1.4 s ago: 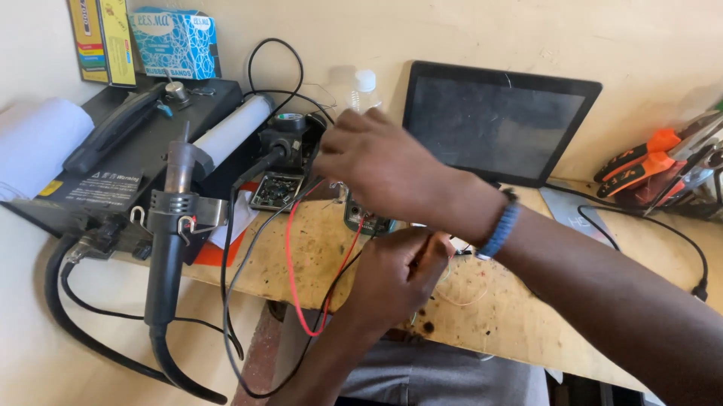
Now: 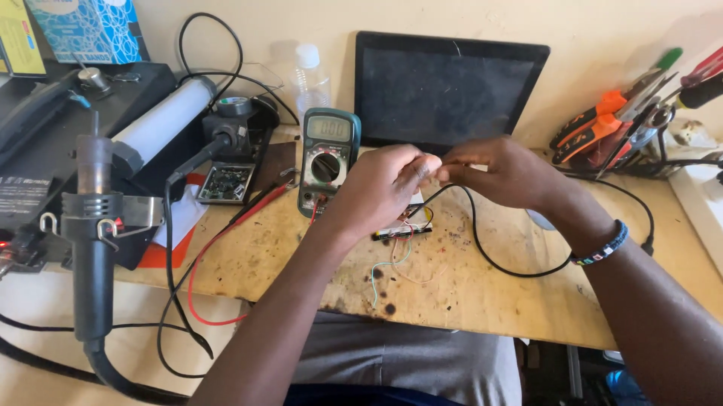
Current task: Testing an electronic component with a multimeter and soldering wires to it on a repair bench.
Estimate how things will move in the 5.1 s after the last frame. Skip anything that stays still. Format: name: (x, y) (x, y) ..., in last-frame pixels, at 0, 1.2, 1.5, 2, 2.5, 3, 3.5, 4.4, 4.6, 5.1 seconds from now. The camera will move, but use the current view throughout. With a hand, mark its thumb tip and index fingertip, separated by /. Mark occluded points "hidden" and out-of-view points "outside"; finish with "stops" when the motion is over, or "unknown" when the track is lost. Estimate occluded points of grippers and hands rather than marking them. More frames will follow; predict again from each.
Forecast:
teal digital multimeter: (327, 165) (327, 165) (327, 165) (318, 158) (320, 162) (315, 162) (306, 170) (220, 254) (232, 246) (202, 261)
black USB cable: (525, 275) (534, 268) (537, 268) (576, 243) (546, 268) (546, 268) (578, 238) (577, 269) (572, 267) (560, 272)
left hand: (432, 166)/(433, 178) (445, 200)/(441, 199) (467, 180)/(446, 194) (466, 171)/(441, 188) (466, 174)/(441, 190) (466, 176)/(439, 192) (443, 185)/(444, 184) (475, 183)/(448, 195) (472, 182)/(445, 193) (466, 179)/(442, 191)
right hand: (444, 174)/(435, 173) (456, 178)/(454, 180) (455, 164)/(455, 170) (304, 173)/(333, 165) (327, 170)/(337, 169) (313, 169)/(333, 185) (329, 134)/(345, 122) (291, 193)/(287, 202) (299, 192)/(298, 191) (251, 199)/(245, 194)

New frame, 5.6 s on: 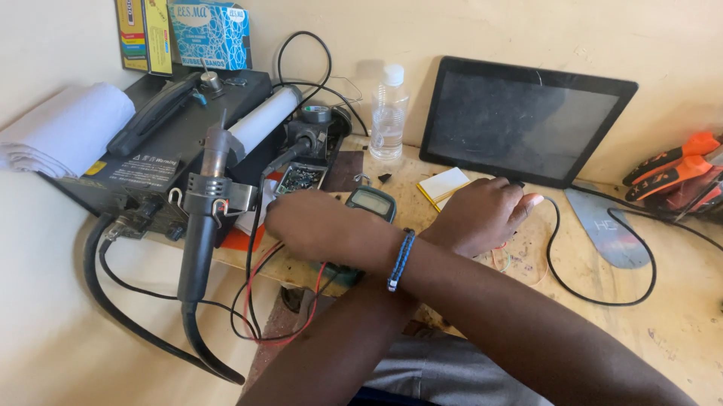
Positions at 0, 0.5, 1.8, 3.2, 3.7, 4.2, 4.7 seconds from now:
black soldering iron: (290, 153) (290, 153) (282, 157) (363, 141) (387, 125) (453, 114) (453, 114)
black USB cable: (616, 303) (648, 287) (628, 301) (650, 288) (656, 285) (659, 273) (659, 273)
red and black multimeter probes: (269, 251) (267, 231) (267, 231) (267, 231) hidden hidden hidden
left hand: (535, 200)/(511, 211) (538, 207)/(510, 207) (541, 207)/(509, 214) (542, 229)/(516, 220) (523, 228)/(510, 235) (517, 220)/(512, 221) (535, 207)/(527, 202)
right hand: (284, 235)/(292, 239) (364, 227)/(355, 185) (286, 162)/(279, 148) (359, 151)/(345, 147) (389, 124)/(371, 120) (494, 100)/(474, 98) (480, 108)/(473, 98)

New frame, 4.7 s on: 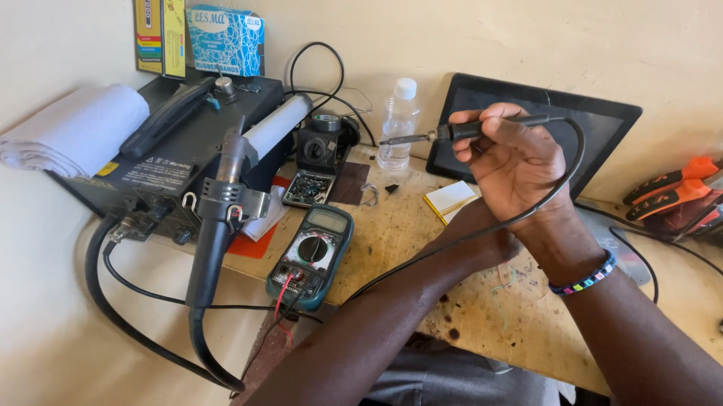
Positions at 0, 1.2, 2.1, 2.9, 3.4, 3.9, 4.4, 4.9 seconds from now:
black soldering iron: (461, 131) (379, 168) (381, 171) (708, 95) (632, 195) (577, 214) (569, 221) (575, 225)
black USB cable: (656, 293) (650, 284) (658, 295) (615, 316) (620, 308) (568, 293) (564, 290) (571, 300)
left hand: (537, 223)/(528, 218) (513, 244)/(501, 246) (511, 250)/(496, 250) (465, 206)/(483, 204) (527, 241)/(512, 242) (504, 238)/(492, 240) (499, 238)/(494, 232) (497, 240)/(494, 237)
right hand: (490, 127)/(483, 117) (390, 184)/(371, 184) (380, 171)/(374, 161) outside (640, 200)/(654, 167) (570, 221)/(591, 193) (567, 226)/(586, 197) (573, 237)/(591, 206)

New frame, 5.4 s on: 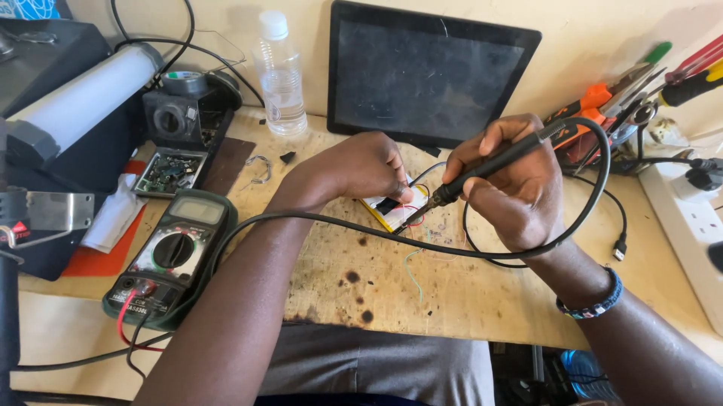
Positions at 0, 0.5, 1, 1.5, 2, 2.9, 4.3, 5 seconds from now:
black soldering iron: (474, 175) (470, 177) (469, 181) (467, 185) (515, 162) (500, 173) (507, 173) (511, 167)
left hand: (407, 202)/(402, 199) (408, 203)/(399, 198) (406, 202)/(400, 200) (405, 201)/(396, 201) (409, 194)/(403, 195) (411, 198)/(405, 198) (417, 200)/(407, 198) (427, 213)/(414, 202)
right hand: (474, 188)/(489, 152) (472, 194)/(482, 156) (475, 201)/(481, 160) (468, 202)/(478, 165) (508, 173)/(533, 136) (496, 191)/(508, 162) (502, 191)/(514, 163) (506, 182)/(520, 155)

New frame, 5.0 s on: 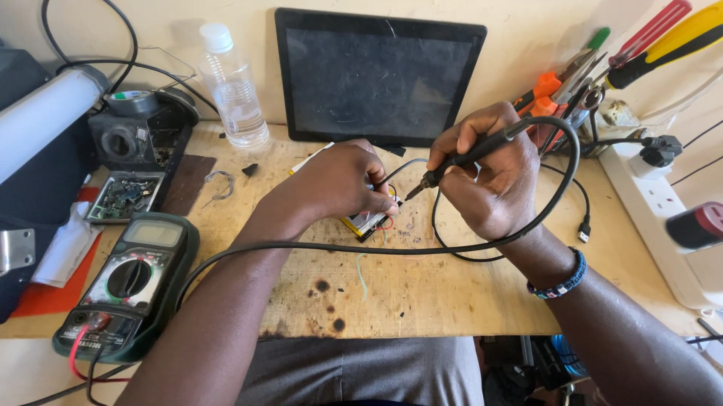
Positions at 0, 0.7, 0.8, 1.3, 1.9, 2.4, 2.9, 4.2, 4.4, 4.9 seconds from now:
black soldering iron: (459, 161) (449, 168) (449, 168) (444, 170) (443, 170) (441, 168) (441, 168) (461, 161) (465, 158) (552, 132)
left hand: (392, 213)/(379, 203) (382, 203)/(376, 206) (381, 203)/(375, 205) (381, 202)/(373, 203) (381, 203)/(373, 202) (381, 203)/(375, 203) (380, 203)/(375, 203) (383, 196)/(372, 201) (391, 192)/(378, 200) (401, 152)/(404, 150)
right hand: (457, 177)/(465, 149) (451, 182)/(458, 155) (450, 182)/(456, 155) (449, 188)/(449, 165) (446, 187)/(447, 165) (443, 183)/(448, 158) (441, 181)/(443, 156) (457, 173)/(465, 149) (466, 167)/(473, 143) (531, 133)/(588, 111)

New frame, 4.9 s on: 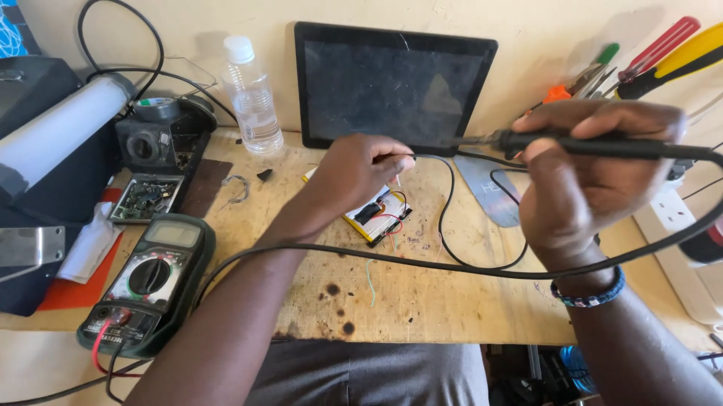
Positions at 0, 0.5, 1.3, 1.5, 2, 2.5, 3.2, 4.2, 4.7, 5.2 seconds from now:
black soldering iron: (559, 144) (610, 110) (570, 115) (547, 126) (505, 168) (500, 171) (445, 143) (409, 184) (405, 184) (454, 146)
black USB cable: (503, 267) (534, 282) (607, 247) stops
white and yellow battery with circuit board and wires: (371, 213) (371, 213) (371, 213) (371, 213) (343, 164) (344, 175) (342, 171) (342, 170) (336, 170) (335, 171)
left hand: (411, 161)/(413, 159) (467, 196)/(459, 204) (406, 159)/(416, 168) (406, 209)/(399, 223) (410, 231)/(399, 219) (402, 223)/(392, 219) (396, 200)/(370, 217) (394, 206)/(394, 209) (407, 223)/(397, 215) (398, 211)/(388, 214)
right hand: (539, 145)/(594, 125) (600, 117)/(661, 93) (547, 123)/(608, 84) (524, 129)/(567, 102) (487, 159)/(525, 150) (477, 164)/(515, 153) (427, 183)/(435, 148) (413, 211)/(396, 210) (417, 212)/(393, 213) (445, 179)/(433, 168)

